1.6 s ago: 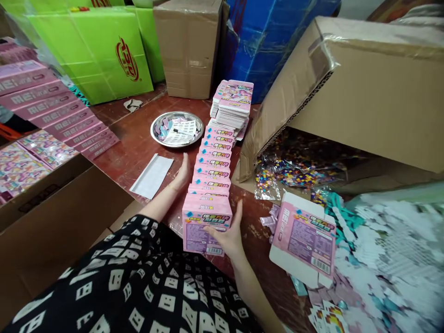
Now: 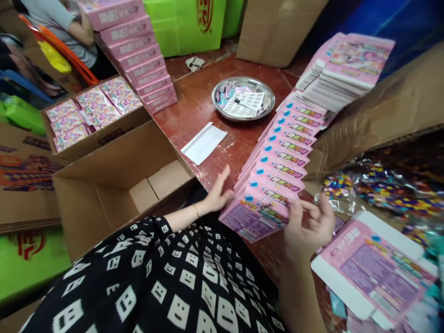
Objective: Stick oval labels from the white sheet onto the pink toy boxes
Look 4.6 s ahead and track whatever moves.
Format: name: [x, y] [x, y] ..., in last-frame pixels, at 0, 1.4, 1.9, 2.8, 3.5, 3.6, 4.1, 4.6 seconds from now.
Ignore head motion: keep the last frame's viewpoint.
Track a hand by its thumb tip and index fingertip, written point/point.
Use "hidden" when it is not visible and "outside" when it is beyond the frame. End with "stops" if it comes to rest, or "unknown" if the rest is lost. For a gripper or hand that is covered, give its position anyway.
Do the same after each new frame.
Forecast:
white sheet of oval labels: [204, 143] [267, 177] [264, 172] [232, 144] [222, 150] stops
oval label: hidden hidden hidden [280, 185] [270, 193] [269, 192] [265, 192] [284, 183]
left hand: [232, 186]/[226, 162] [213, 171]/[206, 135] [219, 182]/[223, 161] [220, 181]/[243, 161] [264, 178]/[250, 168] [264, 176]/[250, 167] [258, 174]/[248, 164] [248, 167]/[240, 160]
right hand: [290, 203]/[319, 193] [304, 212]/[365, 188] [317, 214]/[321, 197] [286, 196]/[286, 206] [276, 199]/[272, 201] [277, 199]/[272, 202] [285, 200]/[295, 190] [293, 184]/[313, 165]

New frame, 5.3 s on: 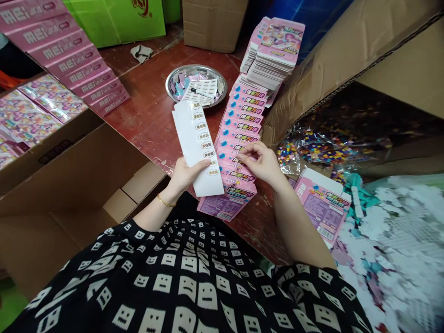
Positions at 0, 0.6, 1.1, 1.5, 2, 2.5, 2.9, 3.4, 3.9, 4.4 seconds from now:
white sheet of oval labels: [198, 148] [193, 145] [192, 148] [188, 152] [187, 148] [185, 147] [185, 149] [179, 153] [183, 151] [185, 151]
left hand: [211, 160]/[208, 155] [217, 163]/[211, 153] [213, 160]/[210, 153] [212, 160]/[208, 153] [210, 160]/[209, 154] [213, 157]/[208, 150] [213, 158]/[207, 151] [194, 155]/[188, 146] [195, 153]/[190, 145] [198, 153]/[193, 145]
right hand: [237, 155]/[242, 154] [221, 171]/[222, 177] [222, 177]/[225, 173] [224, 173]/[224, 177] [225, 175]/[225, 173] [228, 171]/[228, 170] [222, 169]/[230, 150] [244, 142]/[253, 125] [238, 140]/[242, 126] [242, 125]/[248, 119]

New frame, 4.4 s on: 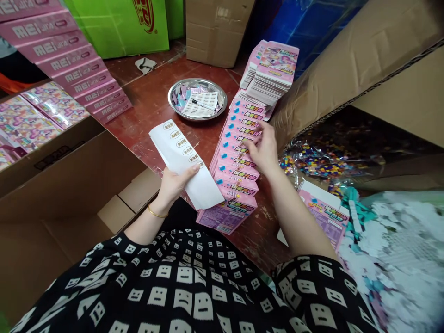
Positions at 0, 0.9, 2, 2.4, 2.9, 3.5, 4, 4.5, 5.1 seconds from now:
white sheet of oval labels: [186, 164] [194, 174] [189, 177] [189, 177] [181, 173] [176, 167] [179, 171] [186, 173] [185, 180]
left hand: [199, 167]/[194, 158] [200, 167]/[201, 161] [199, 171]/[198, 166] [201, 169]/[196, 163] [187, 160]/[182, 153] [179, 152]/[171, 145] [181, 152]/[177, 146] [189, 160]/[189, 155] [185, 159]/[187, 154]
right hand: [242, 140]/[248, 134] [216, 179]/[223, 163] [207, 178]/[227, 156] [211, 176]/[234, 151] [242, 149]/[262, 124] [241, 136]/[242, 118] [244, 126]/[247, 125] [199, 162]/[204, 165] [198, 171]/[195, 167]

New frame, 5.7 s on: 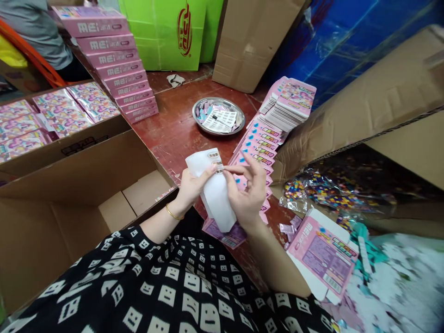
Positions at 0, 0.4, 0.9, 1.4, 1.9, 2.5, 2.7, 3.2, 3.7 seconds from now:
white sheet of oval labels: [212, 189] [207, 187] [201, 180] [201, 178] [204, 178] [198, 180] [194, 177] [187, 175] [191, 168]
left hand: [218, 165]/[217, 162] [208, 158]/[204, 155] [200, 154]/[197, 151] [200, 153]/[197, 150] [200, 152]/[200, 153] [182, 150]/[189, 155] [179, 145]/[183, 152] [174, 148]/[178, 147] [186, 153]/[174, 145]
right hand: [226, 172]/[244, 149] [267, 145]/[286, 124] [266, 140]/[268, 123] [272, 131]/[270, 132] [266, 121]/[263, 119] [197, 155]/[189, 152] [203, 163]/[192, 163] [275, 125]/[273, 126] [275, 122]/[273, 121]

